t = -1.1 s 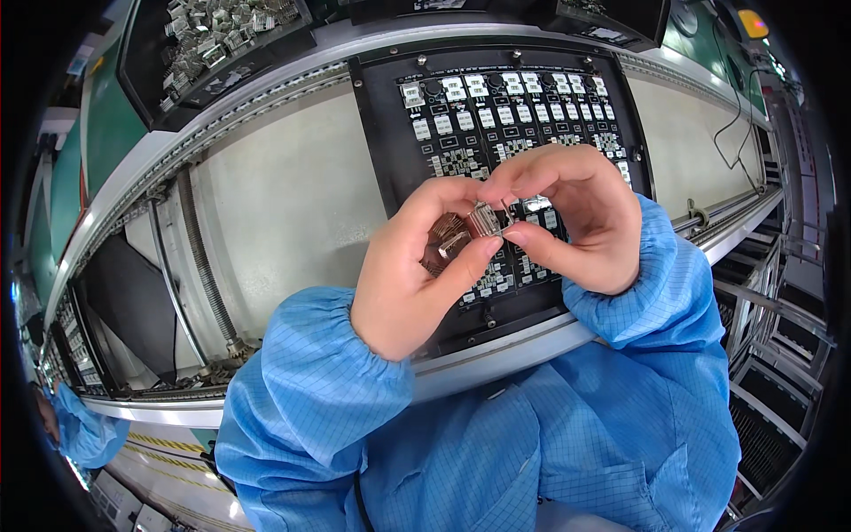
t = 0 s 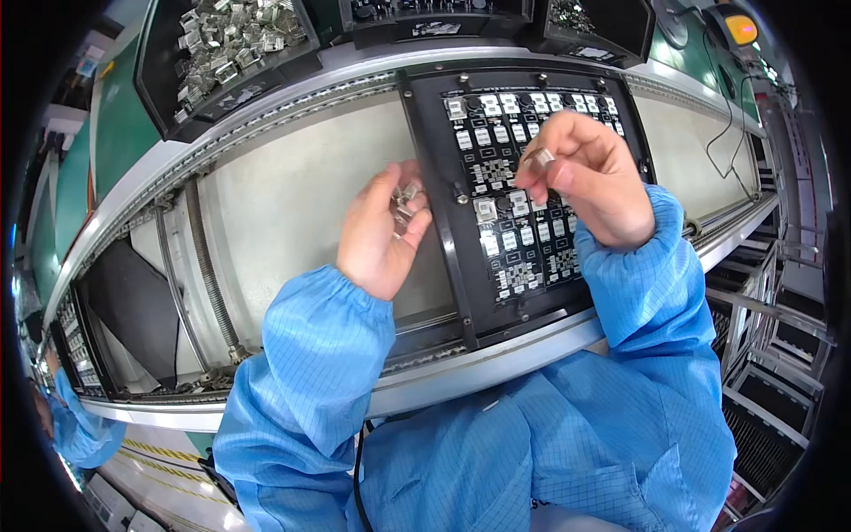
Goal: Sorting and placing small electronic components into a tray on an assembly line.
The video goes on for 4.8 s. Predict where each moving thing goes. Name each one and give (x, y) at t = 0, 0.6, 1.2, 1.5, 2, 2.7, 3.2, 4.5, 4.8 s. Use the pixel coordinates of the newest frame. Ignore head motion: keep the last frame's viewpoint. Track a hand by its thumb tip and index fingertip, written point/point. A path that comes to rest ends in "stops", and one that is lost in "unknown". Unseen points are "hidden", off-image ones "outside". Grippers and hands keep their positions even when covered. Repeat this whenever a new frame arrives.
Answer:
handful of silver metal connectors: (404, 206) (438, 236) (422, 245) (424, 247) (424, 246) (444, 246) (462, 261) (473, 214) (467, 205)
silver metal USB connector: (543, 158) (566, 103) (529, 100) (526, 101) (521, 101) stops
left hand: (388, 165)/(409, 168) (423, 187)/(447, 189) (412, 196)/(442, 201) (414, 198)/(443, 203) (414, 196)/(445, 201) (436, 187)/(471, 195) (474, 207)/(502, 206) (483, 194)/(492, 172) (481, 185)/(488, 162)
right hand: (553, 171)/(537, 157) (575, 93)/(569, 88) (543, 109)/(527, 88) (539, 110)/(519, 81) (534, 110)/(513, 82) (531, 112)/(516, 82) (527, 180)/(505, 133) (571, 191)/(554, 156) (556, 208)/(534, 176)

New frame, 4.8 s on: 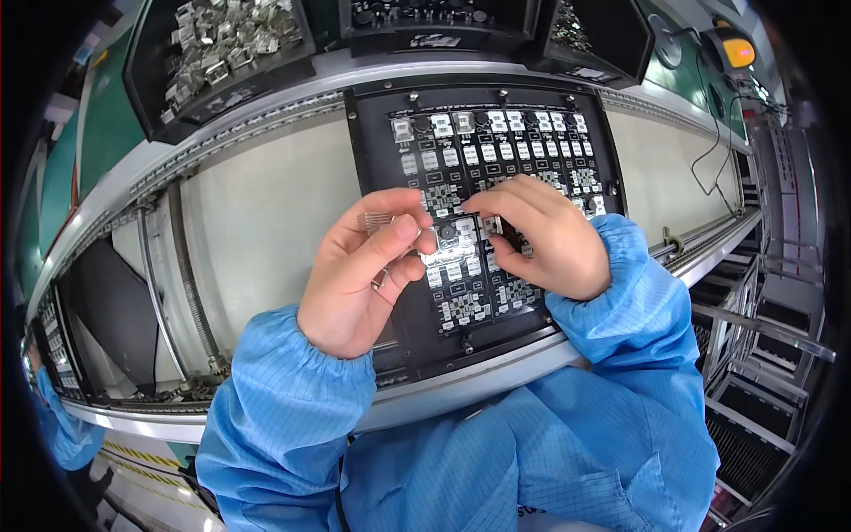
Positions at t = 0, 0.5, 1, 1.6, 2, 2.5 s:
handful of silver metal connectors: (387, 242) (397, 241) (415, 236) (431, 232) (463, 246) (479, 232)
left hand: (400, 222)/(414, 195) (415, 219)/(427, 193) (415, 225)/(437, 186) (418, 222)/(450, 185) (464, 240)/(490, 187) (498, 235)/(506, 204)
right hand: (501, 237)/(473, 205) (500, 238)/(472, 211) (498, 242)/(486, 224) (501, 242)/(494, 223) (512, 247)/(497, 205) (522, 255)/(524, 231)

